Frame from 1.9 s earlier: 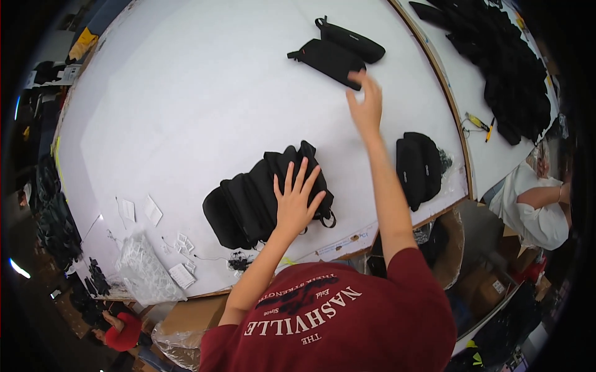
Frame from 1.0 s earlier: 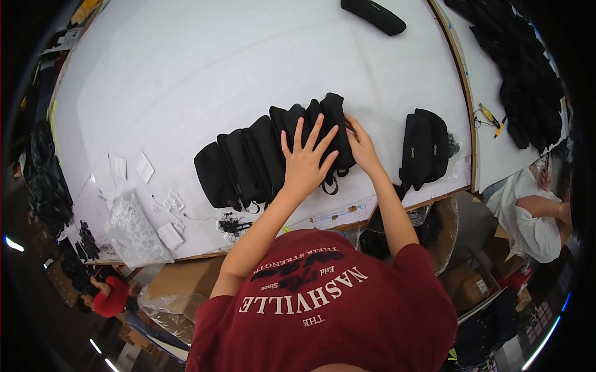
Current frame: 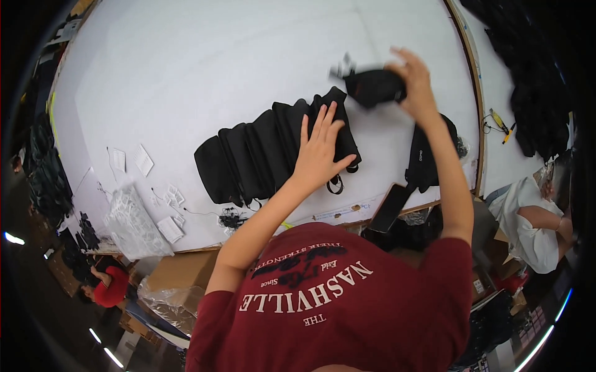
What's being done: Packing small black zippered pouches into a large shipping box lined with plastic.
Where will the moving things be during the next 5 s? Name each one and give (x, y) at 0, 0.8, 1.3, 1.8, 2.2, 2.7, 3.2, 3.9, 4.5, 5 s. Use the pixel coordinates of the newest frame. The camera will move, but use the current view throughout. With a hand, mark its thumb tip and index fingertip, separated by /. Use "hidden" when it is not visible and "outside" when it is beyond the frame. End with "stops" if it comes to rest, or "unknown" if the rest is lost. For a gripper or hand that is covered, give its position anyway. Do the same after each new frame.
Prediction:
black zippered pouch: (374, 86) (369, 125) (362, 126) hidden hidden hidden hidden hidden hidden hidden
row of black pouches: (268, 153) (268, 153) (286, 153) (301, 159) (248, 202) (162, 331) (189, 291) (191, 271) (192, 271) (183, 303)
left hand: (351, 156)/(340, 124) (367, 176)/(380, 165) (226, 169)/(202, 163) (279, 153)/(263, 136) (236, 205)/(220, 172) (178, 334)/(171, 326) (198, 293)/(202, 285) (194, 274)/(195, 279) (194, 270)/(189, 273) (213, 326)/(207, 329)
right hand: (396, 87)/(387, 64) (380, 121)/(392, 99) (358, 136)/(372, 114) (337, 149)/(346, 134) (316, 171)/(322, 142) (168, 314)/(154, 294) (180, 285)/(177, 268) (179, 256)/(174, 244) (185, 259)/(174, 256) (152, 296)/(143, 291)

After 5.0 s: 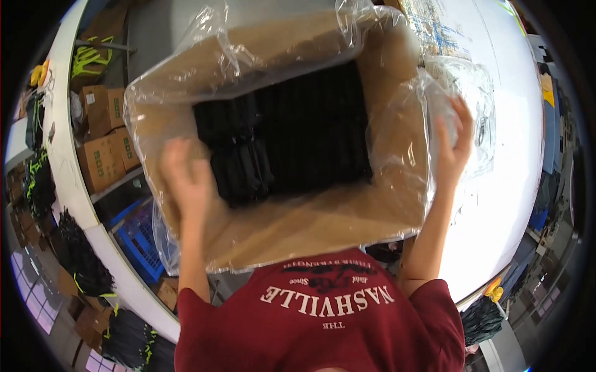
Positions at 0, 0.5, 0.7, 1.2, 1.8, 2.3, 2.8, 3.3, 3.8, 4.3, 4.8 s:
clear plastic box liner: (284, 135) (277, 137) (273, 129) (300, 144) (299, 197) (308, 192) (301, 173) (299, 174) (299, 178) (302, 178) (304, 166)
left hand: (198, 165)/(179, 146) (154, 242)/(160, 225) (220, 206)/(223, 174) (337, 168)/(343, 156) (144, 246)/(127, 208) (184, 183)/(177, 160) (300, 138)/(285, 126) (280, 134)/(266, 123) (265, 147)/(262, 139) (287, 150)/(286, 139) (344, 133)/(333, 119)
right hand: (431, 117)/(447, 100) (402, 180)/(396, 160) (291, 166)/(285, 154) (360, 189)/(352, 182) (481, 215)/(478, 212) (483, 210)/(476, 209) (463, 242)/(459, 237) (461, 233)/(455, 230) (457, 229)/(454, 226) (455, 234)/(452, 229) (444, 244)/(439, 240)

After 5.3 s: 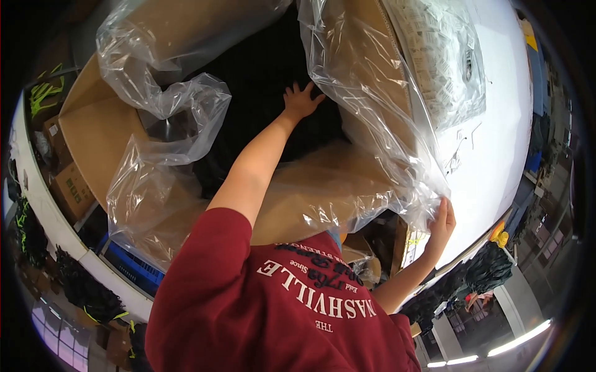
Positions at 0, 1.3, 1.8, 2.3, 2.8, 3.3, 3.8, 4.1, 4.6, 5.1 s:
clear plastic box liner: (270, 135) (241, 140) (243, 119) (263, 129) (251, 131) (251, 109) (211, 126) stops
large cardboard shipping box: (247, 116) (247, 116) (247, 116) (247, 116) (247, 116) (247, 116) (227, 118) (234, 109) (243, 105) (254, 109)
left hand: (323, 99)/(312, 81) (162, 204)/(168, 203) (306, 109)/(305, 123) (216, 77)/(203, 56) (228, 156)/(218, 135) (154, 101)/(163, 99) (129, 202)/(120, 192) (160, 171)/(149, 159) (235, 128)/(213, 115) (330, 204)/(334, 185)
right hand: (444, 199)/(437, 196) (216, 132)/(203, 122) (270, 195)/(267, 186) (297, 35)/(289, 2) (317, 115)/(321, 93) (313, 43)/(301, 49) (288, 221)/(276, 203) (289, 225)/(275, 216) (365, 160)/(359, 149) (355, 82)/(374, 42)

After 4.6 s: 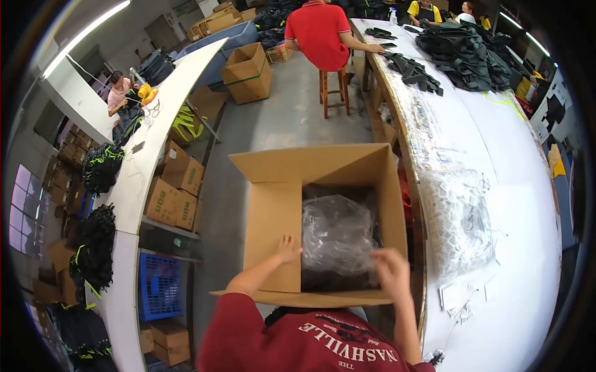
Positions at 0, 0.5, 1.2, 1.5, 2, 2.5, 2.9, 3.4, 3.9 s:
large cardboard shipping box: (319, 228) (325, 227) (314, 227) (319, 228) (311, 231) (309, 224) (311, 223) (312, 212) (312, 217)
left hand: (302, 249)/(291, 235) (347, 303)/(354, 297) (307, 146)/(299, 131) (271, 189)/(255, 174) (297, 248)/(287, 241) (233, 289)/(225, 281) unknown
right hand: (376, 261)/(374, 253) (384, 226)/(397, 202) (353, 233)/(364, 210) (329, 242)/(331, 222) (312, 247)/(317, 230) (290, 233)/(318, 224) (291, 230)/(317, 216) (303, 226)/(324, 206) (310, 187)/(318, 185)

